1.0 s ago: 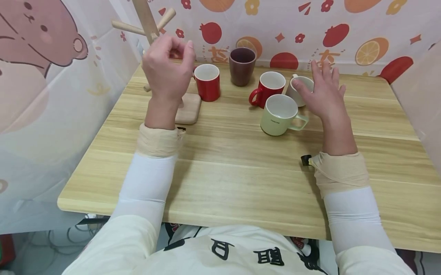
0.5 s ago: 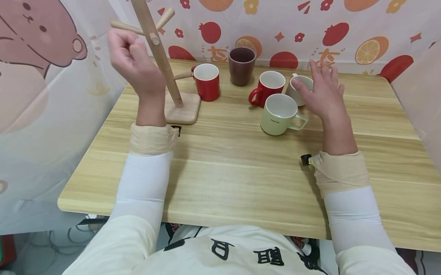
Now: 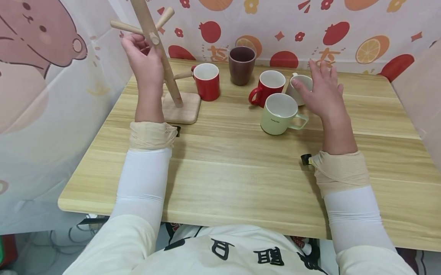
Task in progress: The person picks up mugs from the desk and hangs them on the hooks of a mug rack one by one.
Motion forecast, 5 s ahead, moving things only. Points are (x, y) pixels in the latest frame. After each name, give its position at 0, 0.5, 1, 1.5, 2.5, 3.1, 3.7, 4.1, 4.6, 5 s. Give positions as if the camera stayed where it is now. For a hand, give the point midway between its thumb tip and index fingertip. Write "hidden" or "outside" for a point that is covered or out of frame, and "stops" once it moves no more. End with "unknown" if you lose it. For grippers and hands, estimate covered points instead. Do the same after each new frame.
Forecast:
wooden mug rack: (164, 63) (164, 63) (179, 68) (214, 80) (229, 78) stops
light green ribbed mug: (280, 114) (280, 114) (280, 114) (280, 114) (280, 114) (273, 115) (271, 115) (270, 122) (263, 122) (259, 122)
left hand: (137, 35) (149, 37) (170, 42) (211, 58) (224, 71) (220, 76) (222, 100) (233, 105) (242, 114) (242, 115)

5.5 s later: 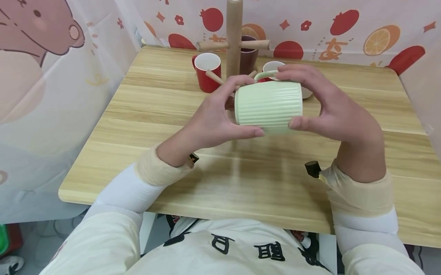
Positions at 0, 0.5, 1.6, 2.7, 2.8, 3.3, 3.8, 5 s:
light green ribbed mug: (269, 107) (272, 107) (244, 135) (238, 128) (238, 128) (236, 128) (228, 126) (226, 125)
left hand: (247, 108) (249, 112) (229, 101) stops
right hand: (269, 101) (267, 91) (239, 129) (231, 128) (230, 127) (229, 122) (226, 121) (225, 119)

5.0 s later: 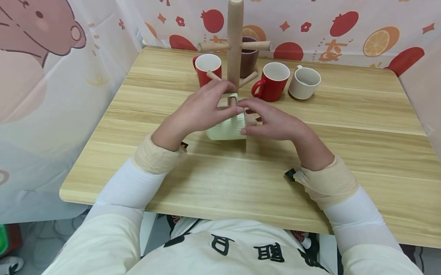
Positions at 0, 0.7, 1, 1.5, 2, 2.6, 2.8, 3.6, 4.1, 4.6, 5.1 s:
wooden mug rack: (234, 66) (234, 66) (234, 66) (233, 67) (234, 68) (239, 71) (242, 72) (246, 80) stops
left hand: (227, 102) (228, 103) (227, 103) (227, 103) (227, 102) (228, 103) (226, 102) (216, 98) (224, 88) (237, 85) (240, 83)
right hand: (226, 119) (242, 86) (236, 53) (214, 31) (208, 36) (215, 35) (219, 36) (229, 49) (231, 53) (239, 54) (264, 58)

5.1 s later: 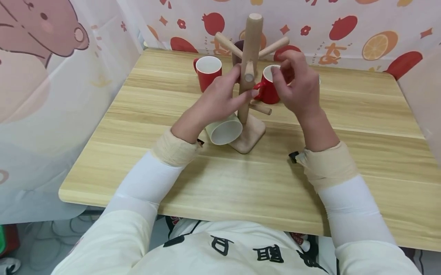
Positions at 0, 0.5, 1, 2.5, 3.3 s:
right hand: (265, 61) (274, 63) (281, 74) (288, 76) unknown

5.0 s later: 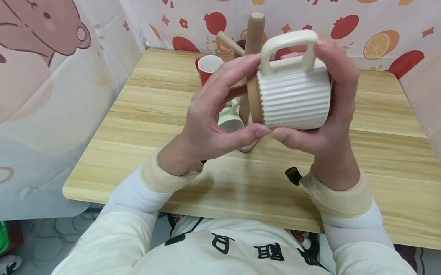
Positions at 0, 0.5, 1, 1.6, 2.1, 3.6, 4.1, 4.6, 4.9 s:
white ribbed mug with tan base: (289, 95) (293, 93) (296, 91) (298, 91) (291, 103) (282, 116) (270, 117) (265, 119) (264, 120)
left hand: (251, 92) (266, 103) (252, 90) (229, 73) (242, 83) stops
right hand: (288, 88) (291, 60) (294, 61) (291, 63) (274, 84) (260, 109) (252, 109) (249, 110) (247, 109)

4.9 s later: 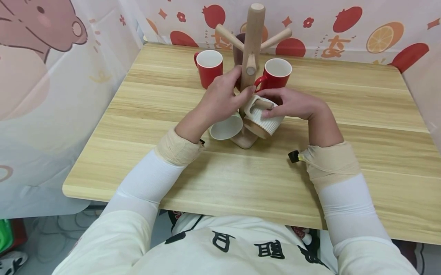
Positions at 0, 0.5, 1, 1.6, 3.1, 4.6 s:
white ribbed mug with tan base: (263, 117) (263, 116) (264, 117) (264, 117) (264, 117) (258, 128)
left hand: (240, 83) (242, 87) (243, 88) (243, 87) (240, 84) (248, 90)
right hand: (246, 105) (246, 106) (246, 106) (258, 62) (229, 52) (227, 46)

